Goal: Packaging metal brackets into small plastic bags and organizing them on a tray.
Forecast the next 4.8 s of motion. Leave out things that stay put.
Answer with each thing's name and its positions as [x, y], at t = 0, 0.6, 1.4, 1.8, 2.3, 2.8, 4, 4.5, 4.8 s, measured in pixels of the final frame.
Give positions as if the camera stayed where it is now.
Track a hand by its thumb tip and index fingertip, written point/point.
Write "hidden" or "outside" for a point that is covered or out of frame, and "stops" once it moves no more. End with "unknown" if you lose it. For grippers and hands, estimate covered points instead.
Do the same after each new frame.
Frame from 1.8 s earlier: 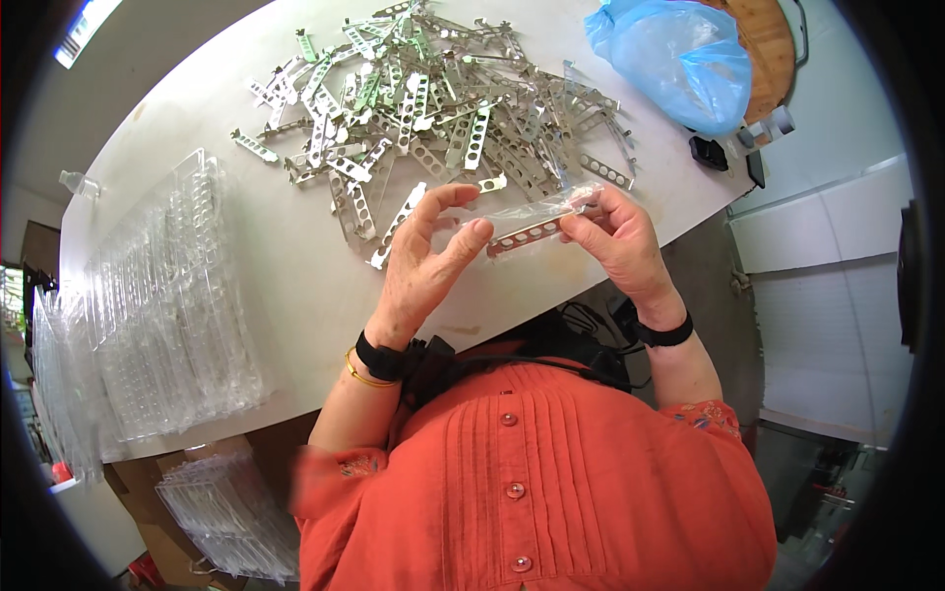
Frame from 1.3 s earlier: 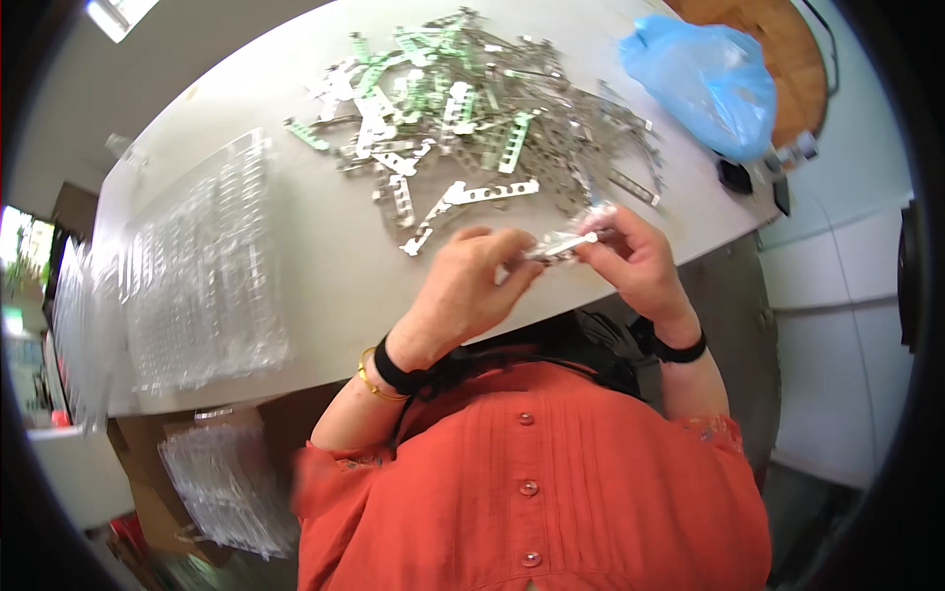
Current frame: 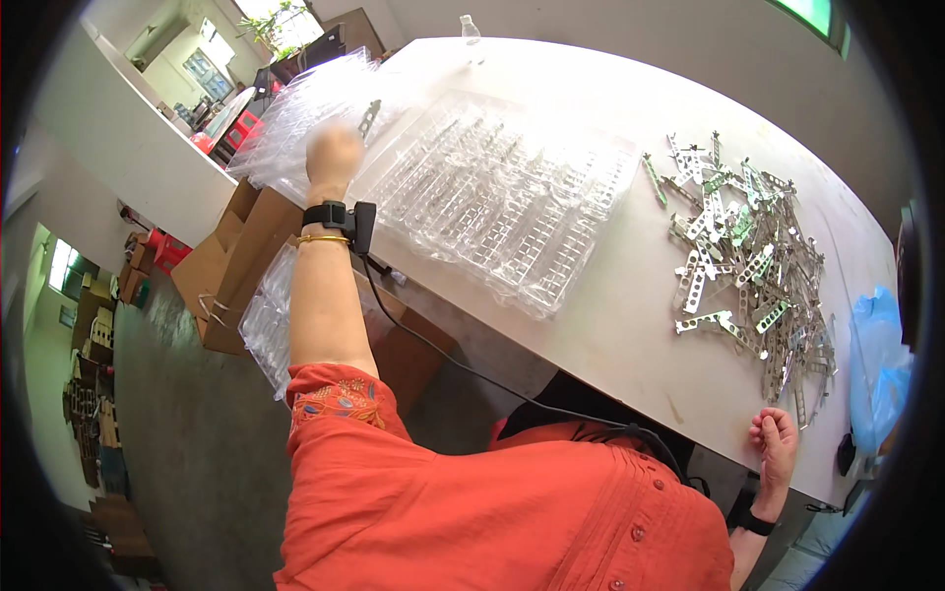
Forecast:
metal bracket in a clear plastic bag: [363, 127] [383, 155] [384, 155] [383, 162] hidden hidden hidden hidden hidden
left hand: [357, 140]/[353, 147] [376, 166]/[369, 167] [382, 174]/[375, 171] [360, 157]/[355, 158] [433, 172]/[435, 160] [702, 368]/[707, 366] [699, 289]/[697, 272] [676, 251]/[679, 230] [681, 257]/[689, 242]
right hand: [771, 416]/[767, 413] [772, 417]/[770, 412] [772, 417]/[770, 411] [772, 418]/[769, 413] [769, 425]/[764, 419] [769, 437]/[764, 431] stops

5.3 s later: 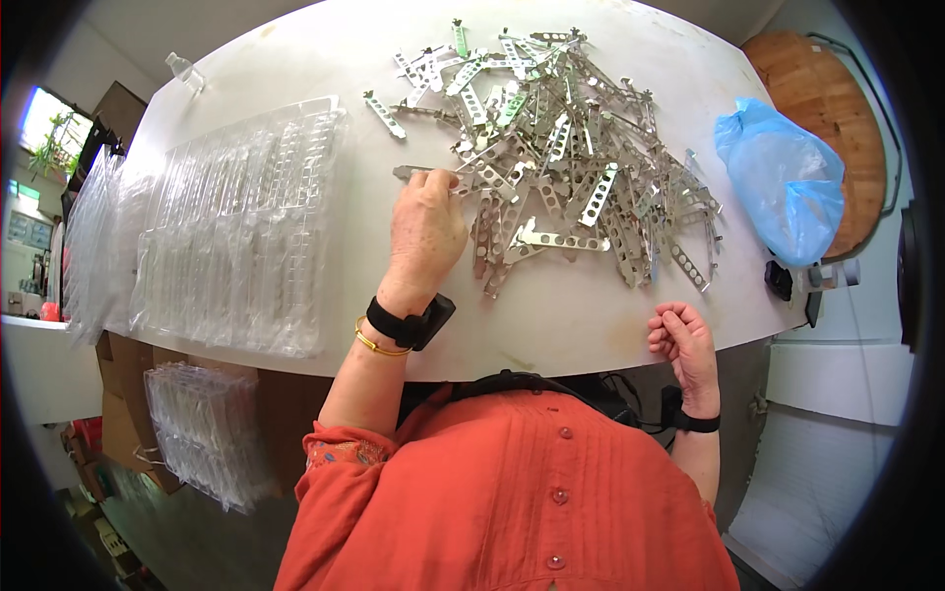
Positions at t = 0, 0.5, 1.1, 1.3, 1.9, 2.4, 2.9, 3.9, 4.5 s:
perforated metal bracket: [481, 236] [483, 234] [483, 228] [482, 224] [482, 226] [470, 227] [548, 278] [584, 317] [559, 314]
left hand: [457, 193]/[452, 184] [496, 268]/[472, 247] [494, 231]/[468, 235] [486, 222]/[464, 227] [491, 229]/[469, 237] [477, 218]/[464, 224] [543, 280]/[543, 284] [530, 304]/[532, 298] [521, 308]/[519, 299]

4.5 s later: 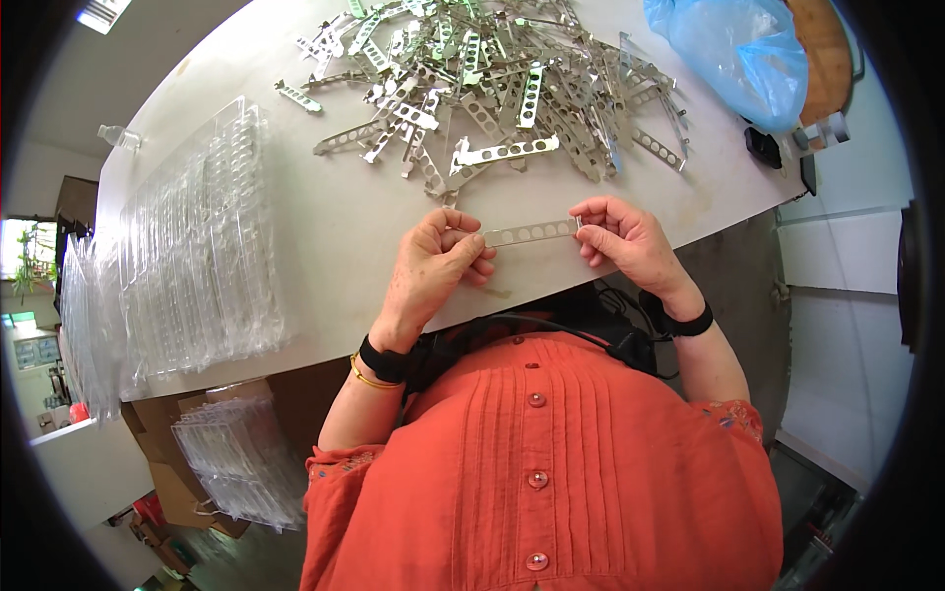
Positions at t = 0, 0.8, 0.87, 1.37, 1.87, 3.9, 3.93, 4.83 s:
left hand: [480, 237]/[479, 229] [479, 238]/[476, 229] [480, 238]/[476, 229] [480, 238]/[474, 229] [479, 238]/[475, 229] [482, 232]/[484, 247] [482, 232]/[485, 246] [459, 258]/[468, 245]

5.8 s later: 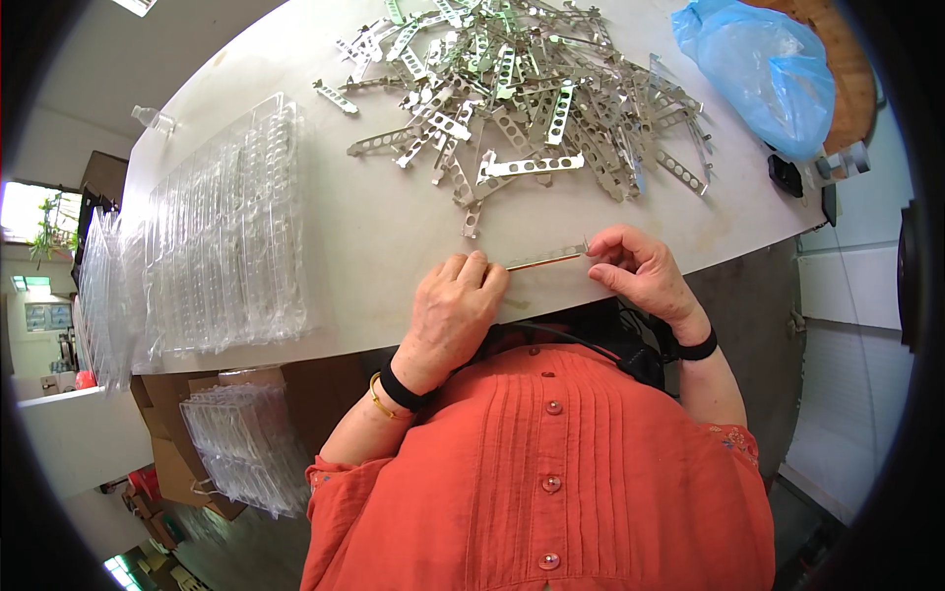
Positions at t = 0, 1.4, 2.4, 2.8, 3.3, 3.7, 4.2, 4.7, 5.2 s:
perforated metal bracket: [384, 140] [384, 140] [384, 140] [381, 140] [390, 122] [402, 107] [518, 170] [565, 195] [568, 189]
left hand: [485, 289]/[489, 278] [491, 277]/[491, 275] [480, 261]/[480, 256] [407, 162]/[411, 147] [412, 125]/[415, 121] [407, 115]/[412, 110] [465, 139]/[477, 143] [512, 177]/[520, 178] [501, 172]/[515, 169]
right hand: [597, 274]/[596, 256] [591, 270]/[589, 256] [585, 278]/[583, 265] [598, 261]/[595, 239] [597, 258]/[595, 242] [597, 258]/[595, 242] [598, 255]/[596, 228] [605, 231]/[604, 202] [611, 221]/[612, 196]

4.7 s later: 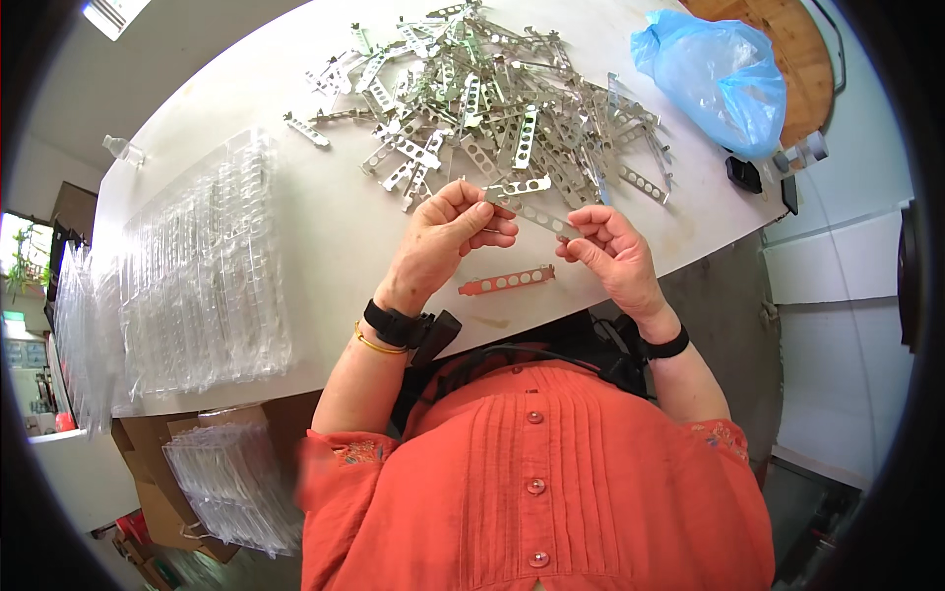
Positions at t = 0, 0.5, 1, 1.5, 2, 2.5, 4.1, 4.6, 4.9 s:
left hand: [483, 202]/[491, 203] [472, 198]/[486, 194] [477, 207]/[487, 203] [475, 207]/[485, 201] [473, 205]/[483, 198] [474, 204]/[489, 177] [466, 195]/[484, 219] unknown
right hand: [574, 246]/[572, 219] [580, 236]/[579, 213] [590, 215]/[590, 191] [588, 215]/[589, 193] unknown

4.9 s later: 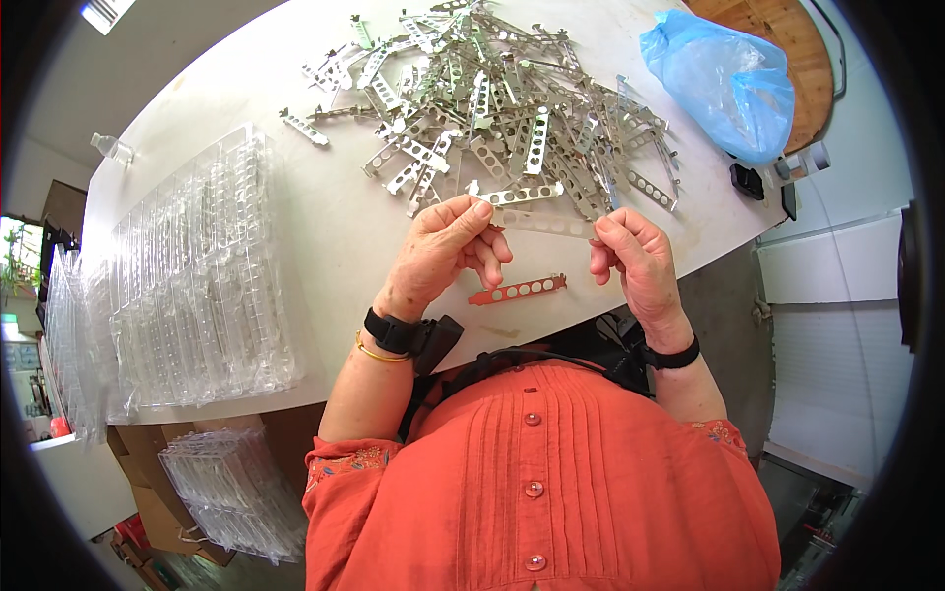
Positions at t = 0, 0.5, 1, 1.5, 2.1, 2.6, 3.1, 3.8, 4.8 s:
perforated metal bracket: [520, 290] [520, 290] [520, 290] [520, 290] [524, 285] [520, 276] [531, 257] [529, 257] [543, 240]
perforated metal bracket: [543, 223] [541, 221] [553, 228] [589, 222] [628, 228] [616, 239] [601, 246] [552, 256] [580, 230]
left hand: [481, 203]/[496, 226] [477, 202]/[495, 218] [489, 219]/[503, 230] [543, 265]/[538, 262] [542, 278]/[538, 259] [520, 289]/[533, 286] [534, 284]/[546, 281] [533, 277]/[516, 271] [555, 242]/[530, 218]
right hand: [606, 220]/[598, 242] [605, 219]/[598, 241] [616, 220]/[603, 236] [639, 219]/[622, 224] [627, 234]/[626, 257] [615, 246]/[618, 266] [599, 254]/[601, 270] [549, 265]/[552, 279] [580, 237]/[583, 252]

